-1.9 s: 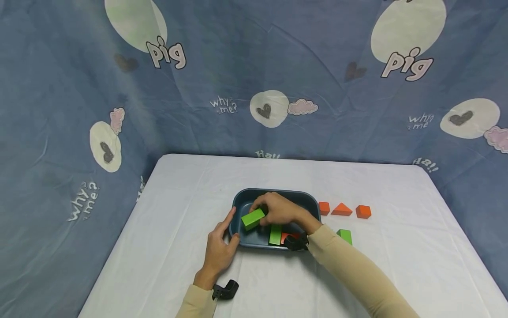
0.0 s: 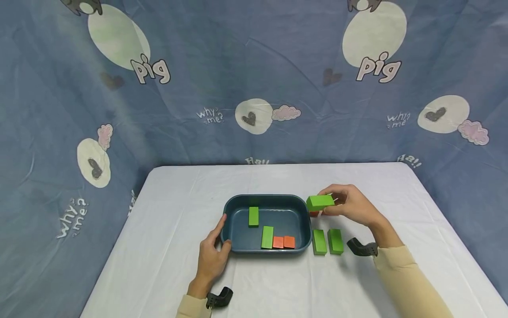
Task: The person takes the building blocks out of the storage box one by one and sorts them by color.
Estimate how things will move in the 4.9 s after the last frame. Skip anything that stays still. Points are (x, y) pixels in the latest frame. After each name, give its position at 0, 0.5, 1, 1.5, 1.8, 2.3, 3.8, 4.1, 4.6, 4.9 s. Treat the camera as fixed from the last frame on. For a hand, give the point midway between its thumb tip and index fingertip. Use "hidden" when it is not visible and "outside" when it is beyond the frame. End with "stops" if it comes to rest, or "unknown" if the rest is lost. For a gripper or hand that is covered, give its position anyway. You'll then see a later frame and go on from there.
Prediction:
green rectangular block: (320, 202) (337, 204) (354, 211) (364, 220) (366, 225) (365, 231) (360, 232) (355, 232) stops
right hand: (312, 205) (329, 206) (344, 212) (354, 220) (356, 225) (356, 231) (351, 226) (348, 214) (333, 203) (317, 197)

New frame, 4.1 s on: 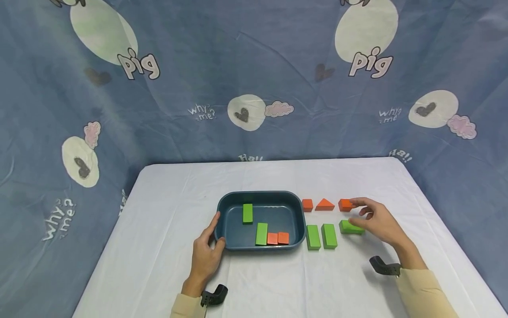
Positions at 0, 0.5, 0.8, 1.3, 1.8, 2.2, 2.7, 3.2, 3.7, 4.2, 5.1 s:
right hand: (341, 210) (326, 199) (311, 193) (286, 186) (271, 187) (260, 191) (248, 199) (244, 204) (243, 218) (247, 228) (248, 228)

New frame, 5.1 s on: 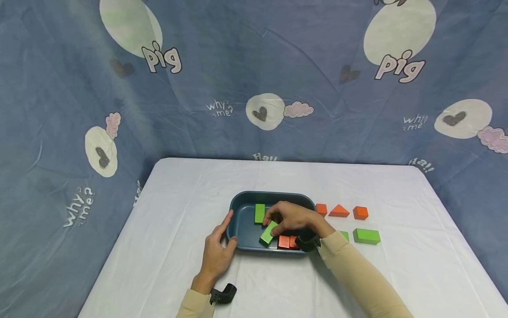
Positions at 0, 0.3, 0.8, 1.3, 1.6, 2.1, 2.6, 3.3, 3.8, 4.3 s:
green rectangular block: (269, 233) (269, 232) (269, 229) (267, 220) (267, 219) (280, 212) (298, 210) (320, 212) (337, 217) (352, 225)
right hand: (260, 229) (261, 229) (265, 228) (261, 221) (262, 220) (274, 213) (291, 211) (313, 215) (329, 218) (344, 228)

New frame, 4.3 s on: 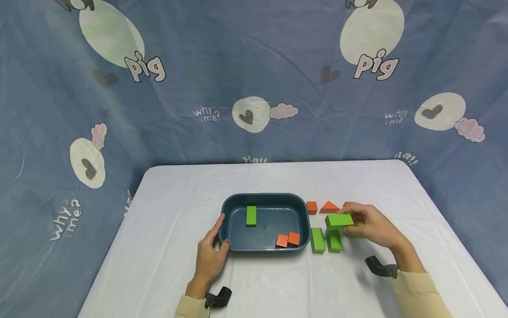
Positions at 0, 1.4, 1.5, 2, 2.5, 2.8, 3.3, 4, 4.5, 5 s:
green rectangular block: (339, 221) (365, 247) (364, 247) (362, 248) (363, 252) (363, 252) stops
right hand: (332, 224) (356, 246) (356, 247) (355, 249) (354, 254) (353, 253) (363, 236) (342, 218) (322, 207) (304, 202)

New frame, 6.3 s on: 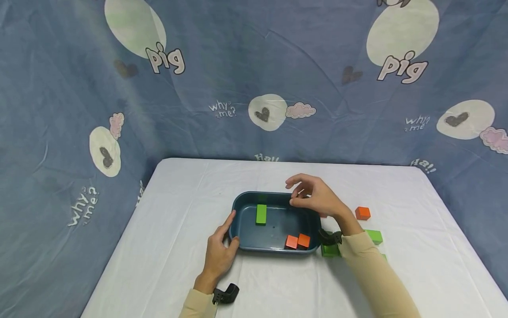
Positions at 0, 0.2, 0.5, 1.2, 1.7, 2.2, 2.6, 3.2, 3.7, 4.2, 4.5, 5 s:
flat green rectangular block: (261, 215) (261, 215) (261, 215) (261, 215) (261, 215) (261, 215) (261, 215) (264, 217) (261, 218) (262, 214) (268, 210) (283, 204)
right hand: (280, 193) (274, 192) (265, 191) (251, 197) (249, 204) (252, 213) (252, 213) (256, 215) (253, 219) (252, 216) (259, 212) (273, 207)

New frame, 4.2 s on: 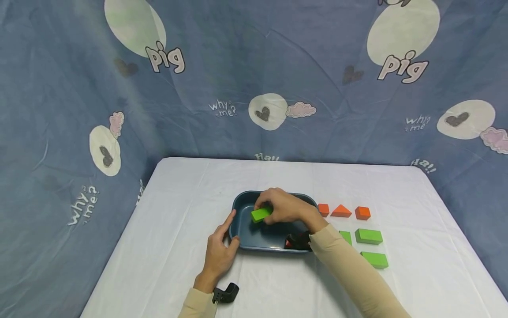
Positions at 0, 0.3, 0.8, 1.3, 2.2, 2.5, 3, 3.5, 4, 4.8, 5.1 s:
flat green rectangular block: (262, 214) (269, 210) (283, 204) (305, 202) (340, 203) (356, 206) (380, 215) (397, 226) (408, 241) (405, 249) (403, 250)
right hand: (253, 215) (259, 212) (273, 207) (294, 203) (325, 205) (342, 207) (364, 215) (382, 227) (392, 240) (391, 249) (388, 242)

